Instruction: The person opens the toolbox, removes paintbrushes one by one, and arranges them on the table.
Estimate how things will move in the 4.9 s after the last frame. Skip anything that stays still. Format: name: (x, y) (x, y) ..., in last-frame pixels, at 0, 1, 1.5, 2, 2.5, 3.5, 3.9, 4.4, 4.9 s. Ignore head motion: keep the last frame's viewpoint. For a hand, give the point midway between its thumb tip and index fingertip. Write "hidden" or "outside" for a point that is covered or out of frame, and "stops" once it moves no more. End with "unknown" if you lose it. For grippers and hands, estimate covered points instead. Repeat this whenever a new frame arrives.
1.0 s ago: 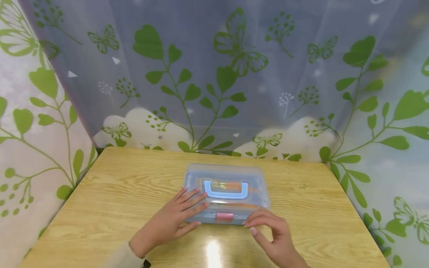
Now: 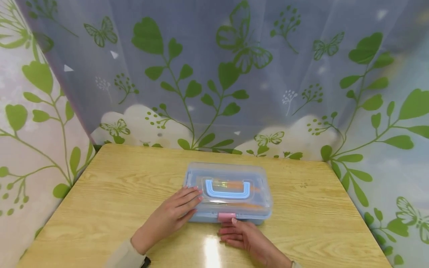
right hand: (225, 217) (226, 212) (226, 214) (227, 216) (227, 218) (228, 224) (229, 230) (246, 224) (260, 207)

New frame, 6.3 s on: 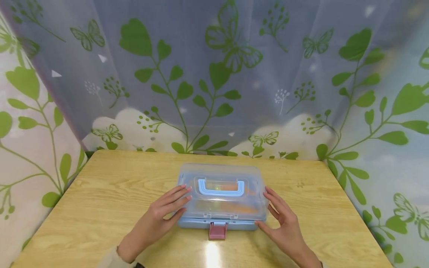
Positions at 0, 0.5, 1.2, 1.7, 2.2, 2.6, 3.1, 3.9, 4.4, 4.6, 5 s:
left hand: (190, 201) (187, 192) (185, 214) (176, 227) (174, 231) (176, 231) stops
right hand: (258, 204) (262, 199) (264, 190) (262, 178) (262, 170) (261, 161) (260, 157) (258, 147) (257, 150) (255, 153) (253, 158)

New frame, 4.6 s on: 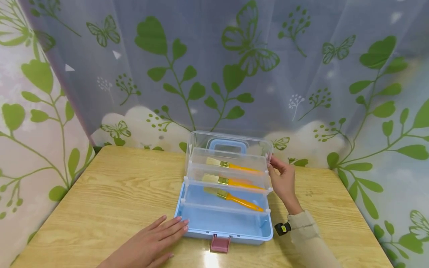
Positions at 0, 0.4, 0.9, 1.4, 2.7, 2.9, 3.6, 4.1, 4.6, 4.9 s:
right hand: (264, 158) (262, 163) (262, 166) (261, 165) (258, 170) (258, 170) (268, 167) (264, 171) (236, 188) (237, 186)

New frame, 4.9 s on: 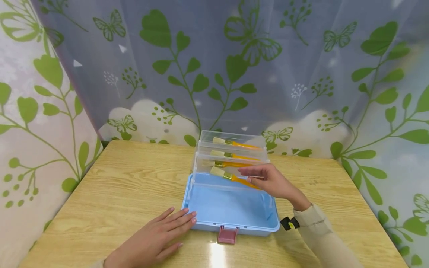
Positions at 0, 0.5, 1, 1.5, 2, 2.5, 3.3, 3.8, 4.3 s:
orange-handled paintbrush: (237, 179) (236, 179) (236, 179) (236, 180) (236, 180) (236, 179) (240, 173) (251, 169) (267, 174)
right hand: (242, 174) (240, 176) (239, 178) (238, 179) (237, 179) (237, 179) (241, 172) (251, 170) (267, 174)

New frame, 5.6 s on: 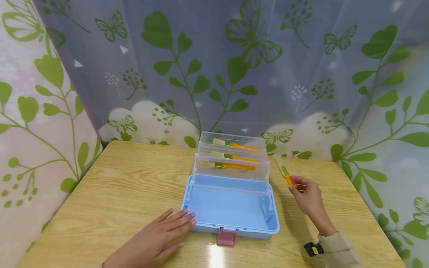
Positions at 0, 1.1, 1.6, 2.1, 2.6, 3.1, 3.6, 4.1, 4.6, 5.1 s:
orange-handled paintbrush: (288, 179) (287, 195) (286, 198) (284, 198) (282, 177) stops
right hand: (286, 180) (285, 193) (282, 194) (282, 195) (277, 179) (248, 175) (240, 172) (241, 173) stops

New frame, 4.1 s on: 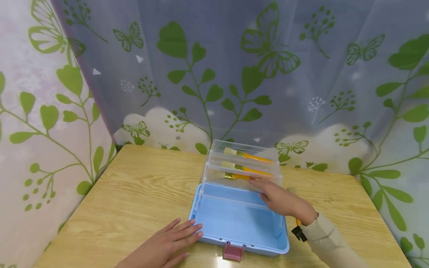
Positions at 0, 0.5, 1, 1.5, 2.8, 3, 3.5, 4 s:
wide orange-handled paintbrush: (243, 177) (242, 178) (244, 183) (243, 189) (247, 191) (248, 190) (251, 190) (253, 189)

